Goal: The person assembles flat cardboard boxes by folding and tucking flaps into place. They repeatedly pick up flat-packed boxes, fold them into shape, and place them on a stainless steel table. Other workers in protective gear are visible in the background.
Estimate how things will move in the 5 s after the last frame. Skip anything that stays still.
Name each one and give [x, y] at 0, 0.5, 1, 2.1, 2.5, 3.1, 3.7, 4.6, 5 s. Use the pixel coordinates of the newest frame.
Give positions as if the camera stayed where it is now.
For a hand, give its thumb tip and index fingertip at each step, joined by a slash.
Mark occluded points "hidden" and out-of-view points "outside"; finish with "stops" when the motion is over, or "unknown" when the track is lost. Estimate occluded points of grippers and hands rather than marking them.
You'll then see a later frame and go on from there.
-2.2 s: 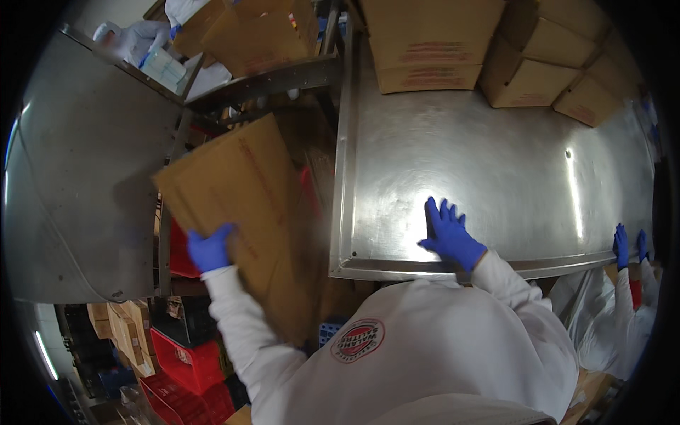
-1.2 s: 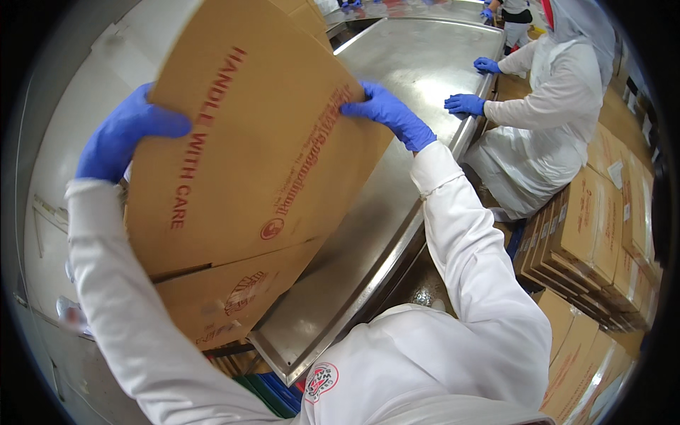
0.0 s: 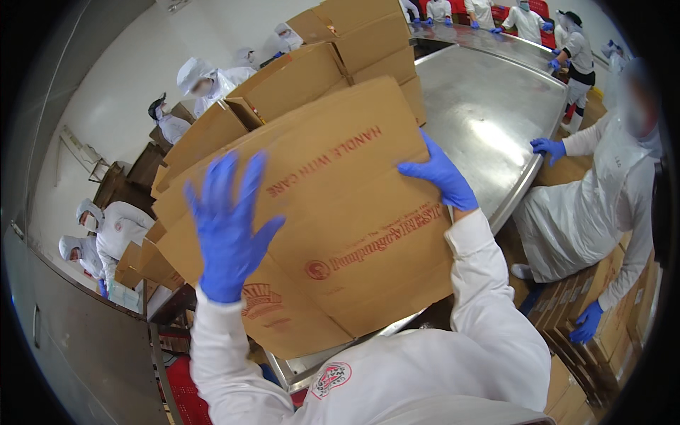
bundle of flat cardboard boxes: [313, 218] [306, 236] [298, 225] [432, 198] [585, 290] [576, 401] hidden hidden [597, 387]
left hand: [266, 217]/[251, 164] [193, 297]/[204, 285] [208, 330]/[218, 313] [298, 238]/[320, 231] [437, 219]/[452, 224] [571, 337]/[573, 329] [616, 319]/[619, 312] [612, 351]/[630, 329] [526, 354]/[534, 352]
right hand: [402, 168]/[402, 127] [448, 177]/[447, 149] [457, 174]/[456, 149] [543, 261]/[528, 252] [560, 424]/[559, 413] outside outside outside outside

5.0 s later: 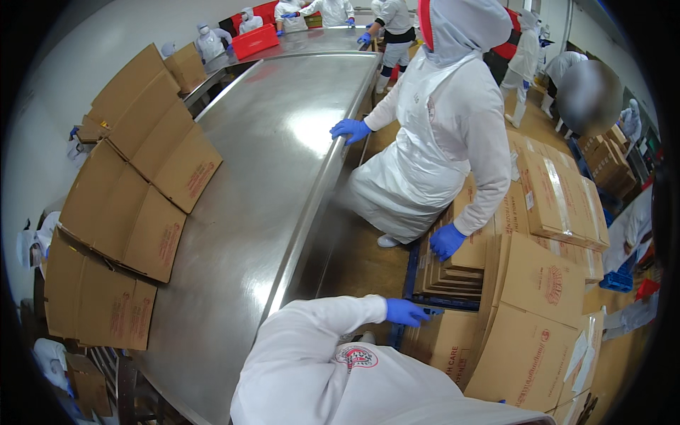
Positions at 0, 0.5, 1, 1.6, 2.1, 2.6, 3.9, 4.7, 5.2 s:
bundle of flat cardboard boxes: hidden hidden hidden [217, 407] [198, 407] [195, 406] outside [113, 397] [125, 337]
left hand: [417, 327]/[428, 318] [316, 330]/[321, 320] [189, 410]/[189, 402] [237, 415]/outside [208, 394]/[189, 405] [214, 401]/[193, 403] outside outside/[88, 391] [123, 333]/[113, 289]
right hand: [486, 410]/[495, 406] [388, 219]/[370, 212] [221, 95]/[189, 109] [249, 354]/[220, 323] [255, 361]/[224, 326] [252, 366]/[223, 330] [235, 375]/[211, 345] [122, 346]/[79, 265] [171, 308]/[157, 260]

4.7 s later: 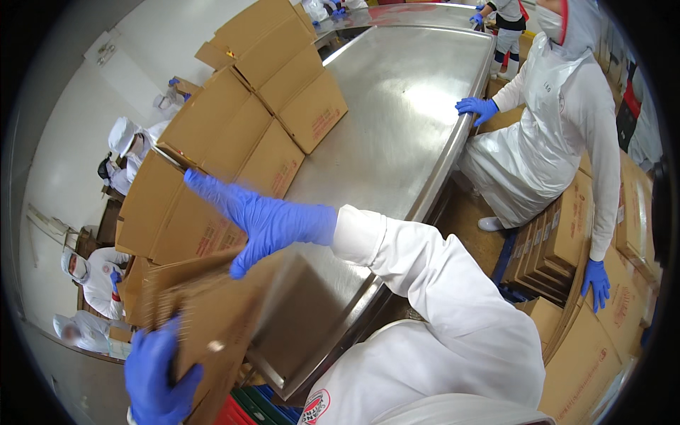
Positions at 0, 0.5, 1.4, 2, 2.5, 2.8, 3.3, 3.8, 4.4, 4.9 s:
bundle of flat cardboard boxes: [207, 329] [241, 263] [299, 194] [342, 187] [551, 234] [577, 359] [555, 398] [559, 375] hidden hidden
printed brown cardboard box: hidden hidden hidden hidden hidden hidden hidden hidden [575, 341] [585, 250]
left hand: [188, 371]/[177, 321] [254, 258]/[269, 206] [175, 281]/[187, 263] [235, 270]/[251, 254] [398, 201]/[407, 162] [540, 315]/[568, 266] [566, 311]/[576, 302] [525, 276]/[531, 282] [545, 320]/[551, 296] [472, 218]/[476, 203]
right hand: [239, 273]/[204, 182] [305, 241]/[297, 191] [376, 183]/[391, 127] [453, 235]/[450, 231] [572, 405]/[575, 386] outside outside outside unknown

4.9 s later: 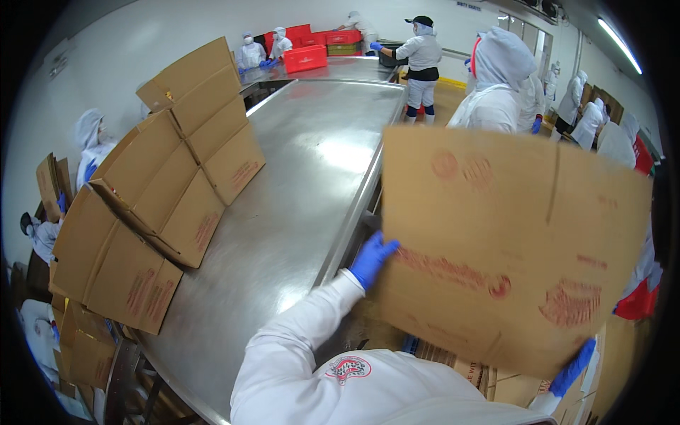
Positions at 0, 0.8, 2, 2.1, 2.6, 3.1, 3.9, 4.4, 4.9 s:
printed brown cardboard box: [505, 250] [247, 268] [250, 182] [237, 193] [219, 191] [206, 190] [232, 196] [191, 175] [199, 153]
left hand: [395, 245]/[397, 233] [210, 246]/[217, 230] [173, 194]/[151, 191] [152, 183]/[135, 191] [174, 183]/[170, 168] [119, 187]/[137, 176] [131, 255]/[145, 243] [122, 272]/[134, 258] [97, 246]/[101, 232]
right hand: [585, 349]/[590, 337] [360, 273]/[344, 253] [289, 113]/[295, 123] [259, 95]/[265, 104] [232, 233]/[206, 189] [229, 225]/[208, 195] [287, 137]/[272, 153] [306, 119]/[277, 115] [321, 128]/[289, 135]

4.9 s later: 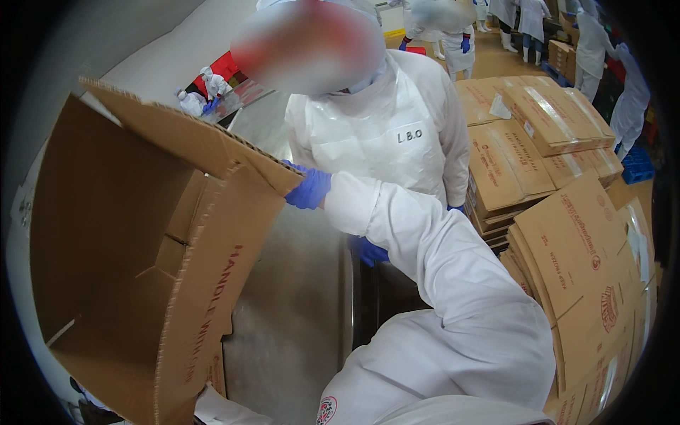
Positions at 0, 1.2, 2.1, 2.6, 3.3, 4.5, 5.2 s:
printed brown cardboard box: [159, 255] [232, 320] [169, 310] [234, 332] [223, 326] [223, 289] [240, 282]
left hand: [130, 368]/[128, 352] [121, 316]/[116, 294] [198, 421]/[152, 409] [150, 392]/[167, 368] [229, 316]/[217, 306] [195, 295]/[180, 290] [196, 280]/[181, 269]
right hand: [244, 174]/[227, 192] [207, 342]/[174, 305] [207, 142]/[207, 121] [173, 184]/[171, 189] [218, 309]/[220, 303] [174, 197]/[168, 182] [214, 251]/[203, 246]

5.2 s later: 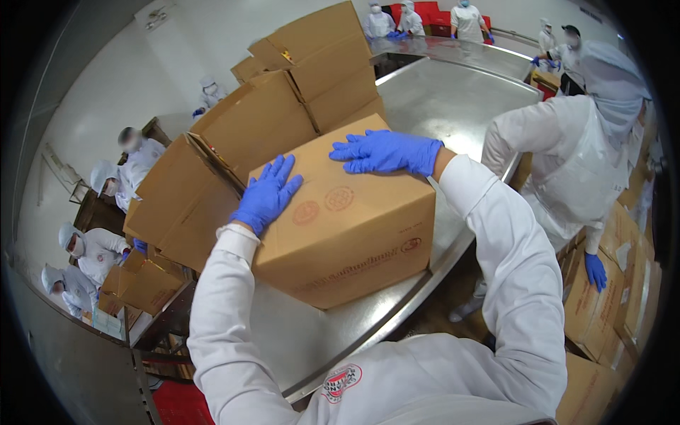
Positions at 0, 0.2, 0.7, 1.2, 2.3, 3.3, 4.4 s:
printed brown cardboard box: [342, 218] [340, 214] [340, 214] [356, 217] [347, 221] [349, 251] [343, 234]
left hand: [298, 181]/[288, 157] [284, 175]/[283, 145] [278, 181]/[274, 161] [277, 179]/[272, 158] [315, 186]/[313, 157] [227, 277]/[223, 244] [223, 250]/[212, 222]
right hand: [343, 171]/[332, 154] [346, 155]/[338, 125] outside [365, 152]/[356, 127] [400, 83]/[423, 46] [394, 234]/[410, 171] [393, 171]/[381, 176]

